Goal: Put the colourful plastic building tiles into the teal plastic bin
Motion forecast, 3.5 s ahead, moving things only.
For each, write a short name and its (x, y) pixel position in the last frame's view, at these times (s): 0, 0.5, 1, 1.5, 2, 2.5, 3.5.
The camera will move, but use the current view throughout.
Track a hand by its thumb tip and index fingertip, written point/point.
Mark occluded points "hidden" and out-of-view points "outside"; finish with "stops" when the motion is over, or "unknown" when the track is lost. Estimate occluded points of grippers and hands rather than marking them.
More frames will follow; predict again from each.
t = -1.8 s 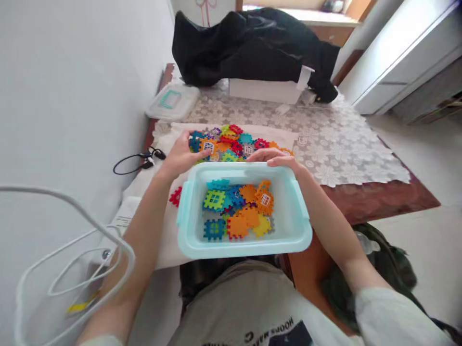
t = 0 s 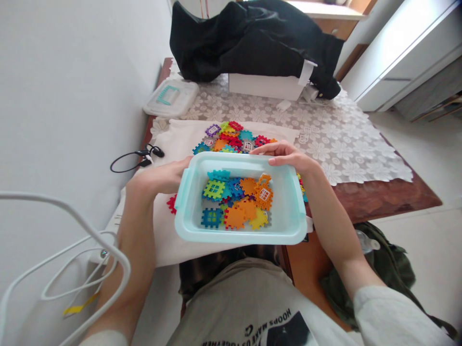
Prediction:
bunch of green, red and purple tiles: (172, 204) (173, 189) (174, 177) (231, 162) hidden hidden hidden
left hand: (202, 190)/(207, 176) (194, 206)/(203, 192) (188, 179)/(180, 177) (225, 164)/(222, 148) (214, 144)/(213, 143) (208, 167)/(229, 151) (208, 162)/(220, 157)
right hand: (267, 166)/(252, 157) (267, 167)/(251, 156) (268, 166)/(251, 156) (269, 142)/(257, 147) (253, 154)/(251, 147) (254, 152)/(254, 142) (255, 150)/(251, 146)

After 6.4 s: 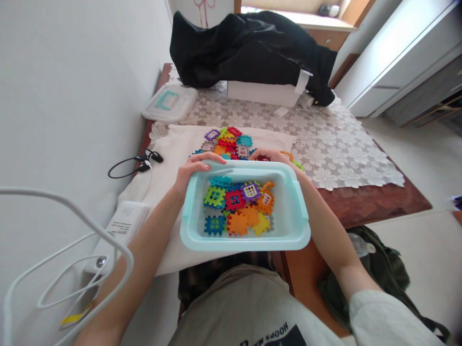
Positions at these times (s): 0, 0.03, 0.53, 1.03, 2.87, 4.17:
bunch of blue, red and white window tiles: hidden hidden hidden hidden (256, 152) (265, 156)

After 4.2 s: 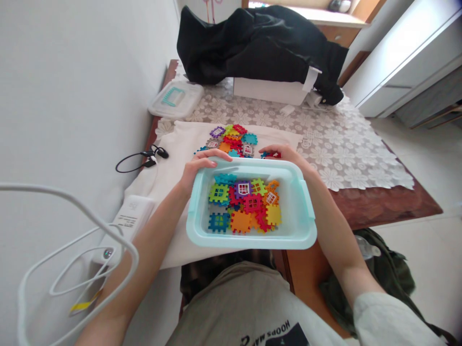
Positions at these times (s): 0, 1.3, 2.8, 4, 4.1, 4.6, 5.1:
bunch of orange, red and grey tiles: (291, 155) (291, 155) (283, 154) (277, 156) (278, 156) (277, 153) (300, 131)
right hand: (263, 161)/(258, 154) (262, 152)/(266, 138) (276, 159)/(281, 156) (274, 166)/(271, 160) (274, 166)/(271, 163) (271, 160)/(270, 155) (307, 126)/(296, 119)

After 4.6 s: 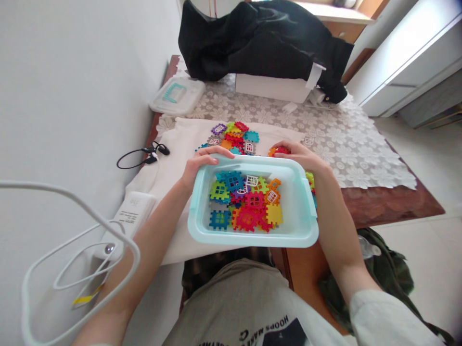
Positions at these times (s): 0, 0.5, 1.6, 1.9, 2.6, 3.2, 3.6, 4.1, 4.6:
bunch of orange, red and grey tiles: (279, 151) (304, 128) (297, 150) (303, 162) hidden hidden hidden hidden hidden
bunch of purple, green and red tiles: (310, 181) (310, 181) (310, 181) (310, 181) (310, 181) (307, 172) (305, 165) hidden hidden
right hand: (273, 158)/(271, 152) (311, 123)/(300, 116) (302, 147)/(294, 150) (311, 164)/(300, 164) (338, 143)/(321, 146) (300, 205)/(301, 179) (302, 191)/(301, 169) (300, 185)/(294, 170) (300, 181)/(294, 167)

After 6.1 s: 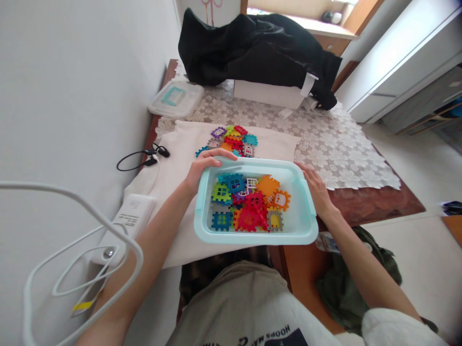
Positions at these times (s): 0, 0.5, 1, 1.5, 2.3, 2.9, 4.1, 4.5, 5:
bunch of purple, green and red tiles: hidden hidden hidden (290, 144) (260, 154) (260, 154) hidden hidden hidden
teal building tile: (315, 198) (315, 198) (315, 198) (315, 198) (316, 187) (317, 178) (273, 152) stops
right hand: (297, 182)/(289, 171) (301, 182)/(294, 179) (299, 183)/(299, 184) (278, 149)/(287, 147) (303, 198)/(295, 187) (318, 179)/(318, 171) (270, 155)/(266, 151) (267, 154)/(263, 149) (268, 153)/(266, 152)

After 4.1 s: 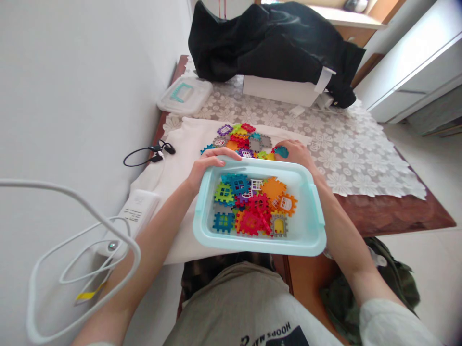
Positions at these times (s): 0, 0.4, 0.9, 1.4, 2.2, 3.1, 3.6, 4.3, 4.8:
teal building tile: (281, 152) (280, 152) (281, 151) (285, 154) (291, 156) (284, 145) (282, 146) hidden hidden
bunch of yellow, red and grey tiles: hidden hidden (271, 156) (273, 155) (277, 153) (277, 143) stops
right hand: (278, 155)/(274, 150) (275, 153)/(271, 148) (276, 153)/(274, 152) (280, 158)/(274, 155) (281, 164)/(278, 151) (276, 147)/(275, 135) (273, 146)/(267, 135) (274, 147)/(273, 144) (272, 151)/(277, 143)

